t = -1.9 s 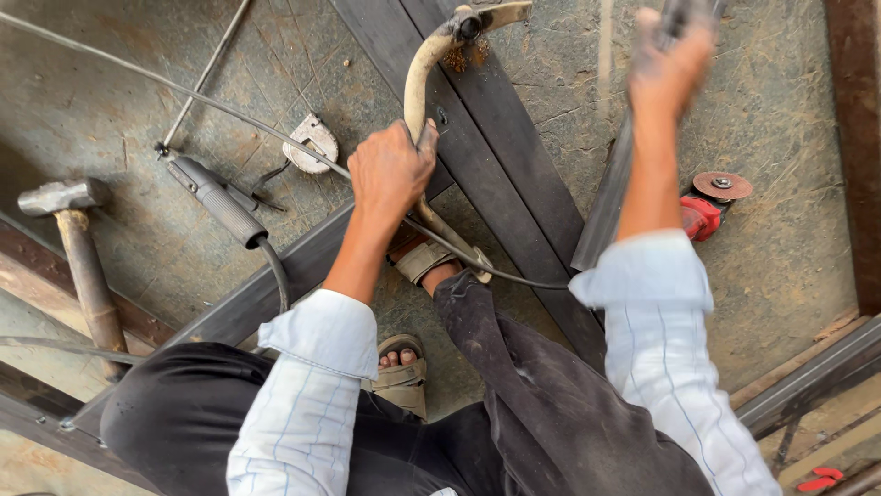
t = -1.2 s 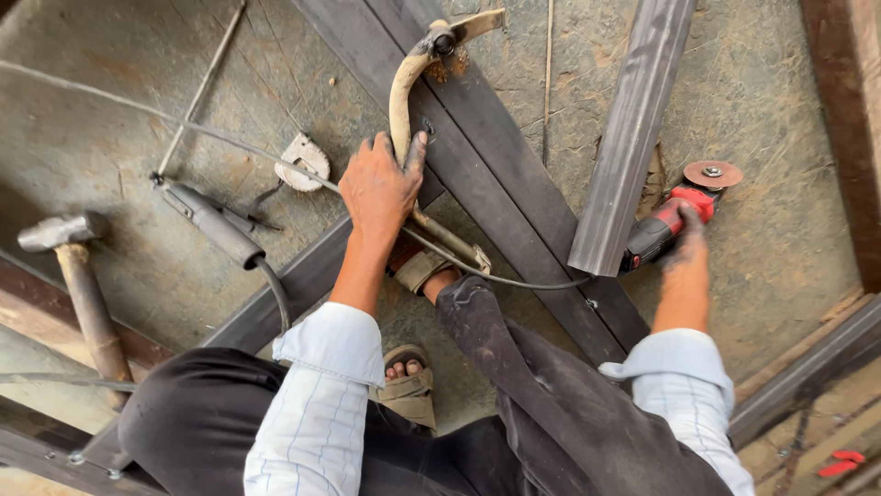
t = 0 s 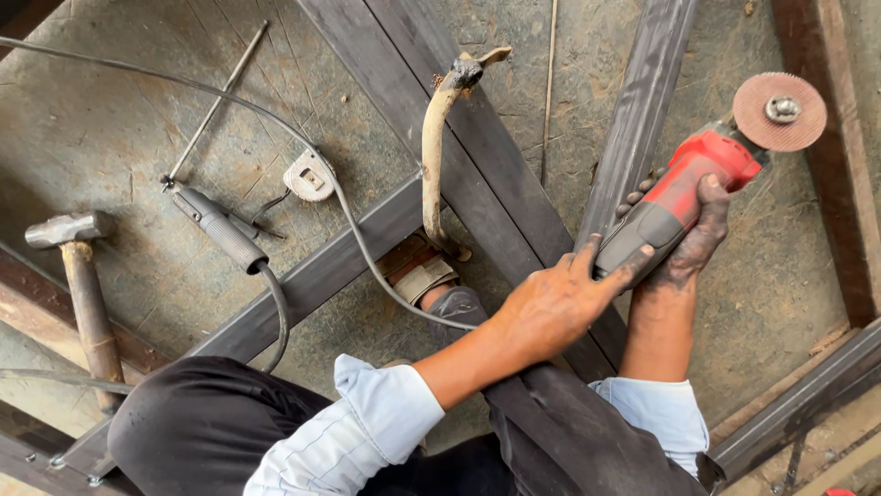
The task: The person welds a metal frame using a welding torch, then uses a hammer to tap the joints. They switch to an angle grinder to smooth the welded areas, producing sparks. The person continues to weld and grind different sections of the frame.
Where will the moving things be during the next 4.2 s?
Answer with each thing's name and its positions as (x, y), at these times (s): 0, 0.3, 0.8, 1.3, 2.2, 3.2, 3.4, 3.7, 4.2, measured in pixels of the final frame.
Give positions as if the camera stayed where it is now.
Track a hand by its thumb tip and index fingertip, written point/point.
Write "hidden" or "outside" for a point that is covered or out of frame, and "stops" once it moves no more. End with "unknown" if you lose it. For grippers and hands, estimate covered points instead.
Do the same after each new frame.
red angle grinder: (686, 190) (667, 195) (620, 159) (585, 135) (574, 132) (578, 123) stops
curved beige metal lever: (432, 138) (432, 138) (417, 126) (414, 127) (419, 130) (424, 127) (426, 127) stops
left hand: (588, 290)/(646, 241) (560, 280)/(558, 215) (426, 141)/(410, 167) (421, 123)/(410, 153) (431, 129)/(416, 153) (435, 123)/(424, 155) stops
right hand: (710, 178)/(669, 166) (673, 183)/(662, 163) (605, 163)/(621, 134) (569, 144)/(591, 114) (558, 142)/(589, 108) (566, 133)/(604, 92) (567, 131)/(605, 94) stops

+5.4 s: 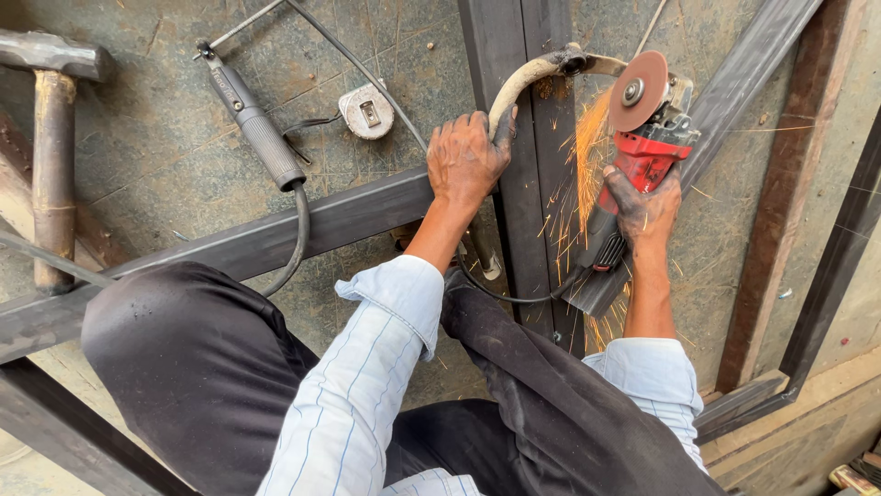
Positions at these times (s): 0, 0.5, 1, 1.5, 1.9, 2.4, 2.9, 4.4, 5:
red angle grinder: (637, 169) (634, 172) (633, 173) (621, 178) (623, 182) (640, 171) (646, 158) (641, 165) (658, 155)
right hand: (609, 170)/(651, 151) (607, 172)/(647, 154) (604, 173)/(647, 155) (593, 180)/(638, 165) (596, 182)/(634, 166) (614, 172)/(655, 152) (617, 158)/(660, 136) (609, 169)/(661, 153) (644, 163)/(655, 140)

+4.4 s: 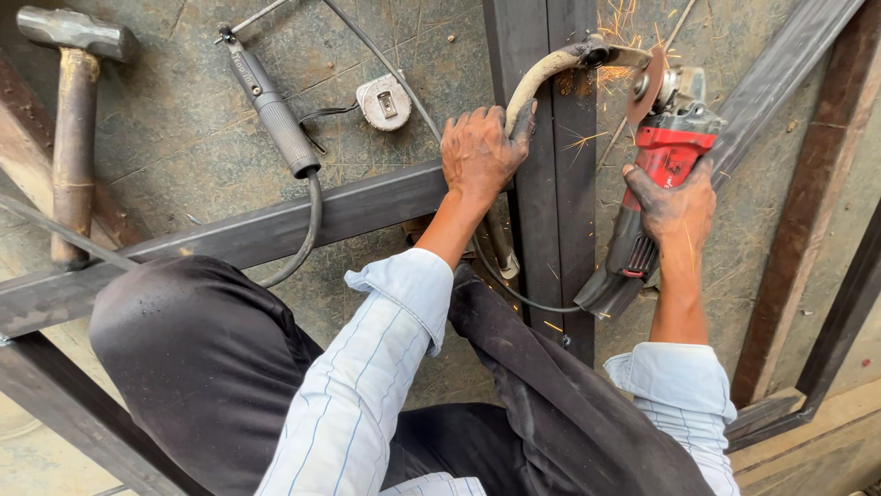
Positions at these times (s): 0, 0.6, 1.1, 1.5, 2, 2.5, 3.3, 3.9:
red angle grinder: (662, 168) (681, 158) (663, 188) (720, 244) (725, 298) (673, 300) (638, 300) (652, 301)
curved beige metal lever: (515, 110) (517, 108) (519, 105) (567, 126) (567, 126) (555, 124) outside outside
left hand: (533, 109)/(501, 127) (536, 108)/(503, 130) (541, 115)/(505, 103) (646, 336)/(675, 314) (635, 354)/(669, 300) (512, 178)/(492, 146) outside outside
right hand: (628, 171)/(682, 157) (665, 167)/(677, 144) (652, 188)/(655, 177) (731, 236)/(700, 226) (731, 297)/(702, 276) (680, 276)/(679, 268) (650, 282)/(634, 289) (710, 260)/(718, 259)

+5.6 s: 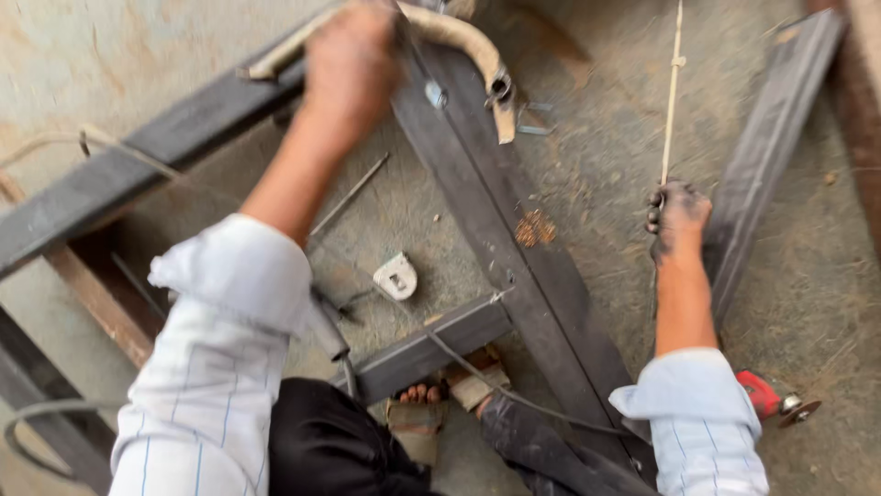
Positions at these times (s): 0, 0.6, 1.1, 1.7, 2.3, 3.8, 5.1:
thin beige rod with forked end: (663, 186) (483, 272) (416, 312) (347, 362) (302, 395) (308, 402) (406, 341)
right hand: (657, 176)/(653, 183) (481, 312)/(479, 303) (544, 185)/(525, 181) (521, 237)/(500, 232) (489, 257)/(473, 251) (508, 234)/(489, 223) (521, 178)/(528, 155)

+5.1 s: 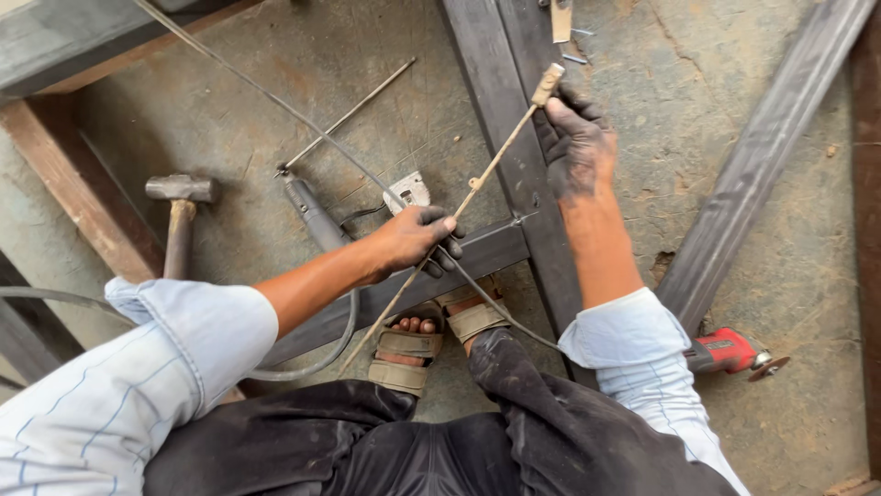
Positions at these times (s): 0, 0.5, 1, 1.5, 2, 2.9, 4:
thin beige rod with forked end: (442, 234) (466, 229) (469, 227) (430, 207) (320, 139) (58, 85) (237, 187)
welding electrode holder with electrode: (315, 216) (315, 216) (315, 216) (315, 216) (315, 216) (428, 256) (632, 141)
left hand: (455, 217)/(459, 235) (487, 201)/(488, 217) (485, 211)/(484, 220) (448, 195)/(454, 193) (362, 125)/(348, 144) (77, 78)/(85, 71) (330, 148)/(307, 141)
right hand: (553, 103)/(563, 81) (564, 82)/(577, 58) (554, 92)/(579, 56) (539, 70)/(565, 32) (455, 125)/(463, 105) (437, 294)/(404, 243) (621, 143)/(646, 112)

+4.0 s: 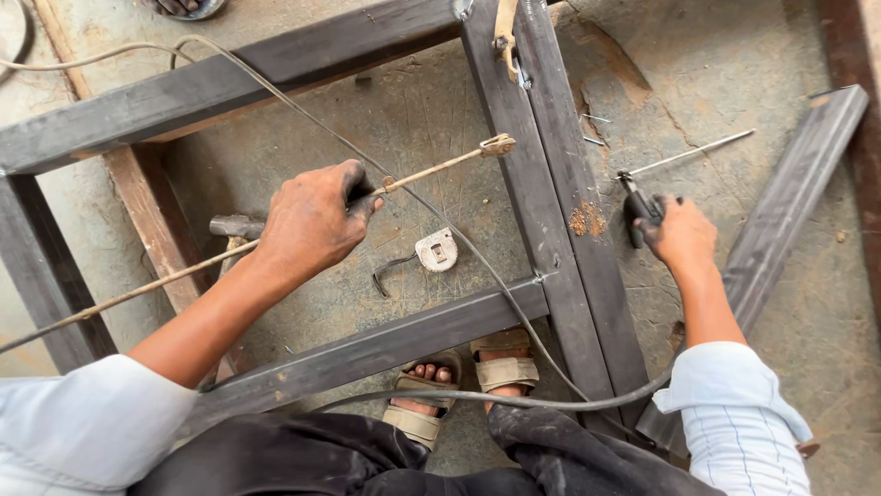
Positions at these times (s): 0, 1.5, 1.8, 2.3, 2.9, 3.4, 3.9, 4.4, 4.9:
thin beige rod with forked end: (296, 227) (445, 258) (450, 242) (565, 191) (591, 230) (581, 220) (582, 218) (583, 218) (614, 200)
left hand: (379, 201)/(360, 194) (475, 246)/(450, 237) (483, 216)/(466, 217) (580, 151)/(561, 163) (568, 160)/(550, 123) (568, 140)/(569, 120) (580, 144)/(586, 144) (581, 145)/(588, 148) (609, 142)/(616, 145)
right hand: (637, 216)/(660, 190) (541, 120)/(534, 116) (546, 114)/(534, 103) (580, 189)/(573, 167) (591, 220)/(576, 219) (584, 211)/(571, 216) (583, 210)/(569, 212) (586, 217)/(571, 219) (648, 166)/(652, 165)

